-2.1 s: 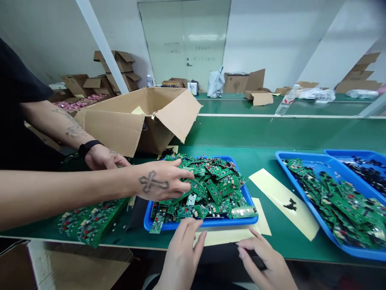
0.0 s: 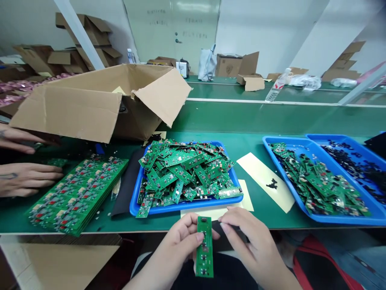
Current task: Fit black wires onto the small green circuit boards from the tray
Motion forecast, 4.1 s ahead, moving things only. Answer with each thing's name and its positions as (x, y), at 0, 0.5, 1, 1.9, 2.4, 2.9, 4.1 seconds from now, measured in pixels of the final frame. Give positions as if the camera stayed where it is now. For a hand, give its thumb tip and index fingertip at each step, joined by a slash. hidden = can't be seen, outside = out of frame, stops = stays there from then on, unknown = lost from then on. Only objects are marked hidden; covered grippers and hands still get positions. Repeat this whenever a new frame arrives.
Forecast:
thin black strip: (218, 221) (212, 223) (211, 222) (209, 219) (212, 219) (214, 222) (223, 242)
left hand: (209, 232)/(210, 229) (212, 230)/(217, 220) (211, 224)/(216, 220) (209, 221)/(217, 218) (209, 221)/(217, 216) (213, 224)/(212, 252) (216, 240)/(222, 228)
right hand: (226, 225)/(220, 232) (221, 227)/(216, 235) (220, 226)/(217, 234) (218, 220)/(216, 231) (220, 221)/(216, 226) (223, 219)/(216, 227) unknown

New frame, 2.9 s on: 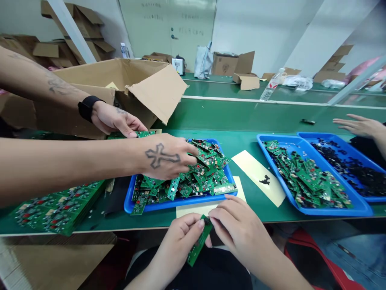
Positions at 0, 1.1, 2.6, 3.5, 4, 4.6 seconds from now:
small green circuit board: (200, 241) hidden (216, 245) (206, 237) (202, 207) (200, 214)
thin black strip: (208, 217) (217, 235) (219, 240) (207, 233) (204, 205) (201, 202)
left hand: (207, 219)/(206, 246) (210, 234)/(216, 223) (203, 239)/(217, 238) (212, 244)/(203, 229) (203, 216)/(206, 196) (193, 207)/(205, 194)

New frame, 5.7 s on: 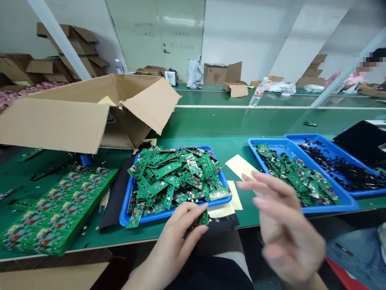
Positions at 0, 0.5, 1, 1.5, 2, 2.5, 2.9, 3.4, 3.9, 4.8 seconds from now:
small green circuit board: (201, 217) (202, 222) (196, 222) (198, 217) (200, 215) (201, 214) (202, 212) (206, 211) (293, 177) hidden
thin black strip: hidden (206, 222) (201, 219) (200, 216) (209, 211) (217, 207) (223, 204) (232, 215) hidden hidden
left hand: (202, 227)/(212, 209) (194, 227)/(204, 221) (195, 224)/(203, 211) (199, 228)/(195, 212) (195, 216)/(204, 200) (195, 213)/(203, 208) (194, 207)/(191, 199) (190, 202)/(195, 202) (193, 201)/(196, 191) (194, 168)/(187, 151)
right hand: (264, 235)/(250, 201) (203, 230)/(197, 225) (203, 223)/(204, 226) (202, 223)/(204, 226) (204, 209)/(202, 218) (209, 202)/(206, 215) (216, 214)/(220, 199) (219, 219)/(220, 212) (281, 172)/(288, 167) (235, 184)/(231, 181)

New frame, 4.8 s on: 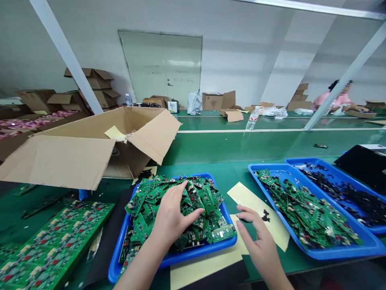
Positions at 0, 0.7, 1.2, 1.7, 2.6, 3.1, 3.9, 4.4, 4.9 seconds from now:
small green circuit board: hidden (188, 230) (174, 237) (177, 248) (178, 264) (182, 264) (192, 273) (192, 273) (190, 266)
thin black strip: hidden (203, 223) (201, 232) (197, 253) (198, 272) (201, 250) (195, 247) (194, 245) (192, 240)
left hand: (197, 206)/(189, 184) (176, 231)/(186, 228) (174, 232)/(176, 231) (197, 245)/(192, 249) (199, 263)/(190, 271) (186, 250)/(192, 239) (198, 253)/(208, 246) (194, 249)/(205, 249) (193, 241)/(195, 262)
right hand: (241, 224)/(237, 219) (203, 236)/(200, 222) (200, 247)/(198, 228) (201, 268)/(193, 246) (202, 260)/(196, 255) (210, 254)/(204, 259) (205, 250)/(198, 260) (203, 251)/(199, 262) (204, 246)/(199, 253)

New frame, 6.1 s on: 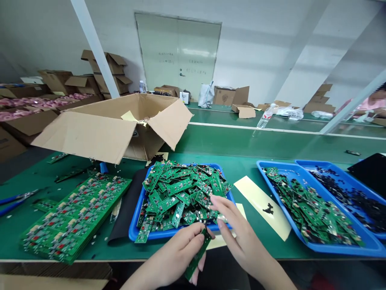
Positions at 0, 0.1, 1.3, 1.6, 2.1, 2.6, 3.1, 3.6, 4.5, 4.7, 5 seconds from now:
small green circuit board: (198, 254) (197, 254) (199, 221) (206, 232) (205, 230) (203, 226) (209, 230) (203, 238) (209, 227) (211, 231) (208, 231)
thin black strip: (208, 222) (208, 220) (213, 231) (214, 236) (209, 233) (206, 226) (210, 220) (208, 221) (218, 234) stops
left hand: (210, 234)/(207, 251) (211, 235)/(208, 252) (201, 226)/(205, 210) (198, 231)/(210, 222) (204, 231)/(212, 214) (205, 237)/(210, 207) (201, 227)/(214, 209) (204, 222)/(217, 227) (207, 233)/(213, 218) (205, 232)/(214, 224) (205, 235)/(207, 224)
right hand: (220, 222)/(209, 202) (221, 221)/(213, 206) (254, 245)/(252, 230) (221, 237)/(213, 224) (215, 234)/(214, 236) (212, 227)/(208, 233) (218, 222)/(210, 226) (222, 221)/(211, 220) (230, 222)/(224, 241) (221, 239)/(220, 254) (222, 240)/(223, 250)

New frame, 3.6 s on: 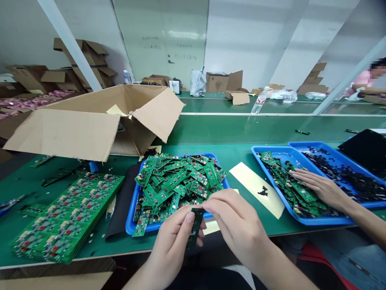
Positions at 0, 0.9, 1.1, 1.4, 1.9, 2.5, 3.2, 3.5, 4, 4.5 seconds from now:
small green circuit board: (195, 228) (201, 217) (203, 220) (201, 221) (203, 224) (202, 219) (199, 231) (196, 236) (202, 235) (202, 231)
thin black strip: (198, 211) (210, 222) (207, 223) (207, 223) (206, 225) (204, 219) (202, 208) (201, 212) (205, 213) (205, 210)
left hand: (195, 213)/(210, 216) (200, 223)/(205, 207) (197, 222)/(206, 214) (197, 225)/(199, 214) (205, 232)/(205, 215) (204, 229)/(206, 206) (203, 216)/(212, 203) (199, 216)/(209, 206) (206, 219)/(217, 208) (204, 216)/(212, 205)
right hand: (213, 210)/(202, 210) (221, 211)/(217, 228) (212, 228)/(213, 241) (213, 229)/(215, 238) (211, 227)/(215, 235) (212, 220)/(210, 232) (205, 210)/(212, 210) (210, 213)/(204, 206) (211, 215)/(203, 211) (208, 215)/(199, 195)

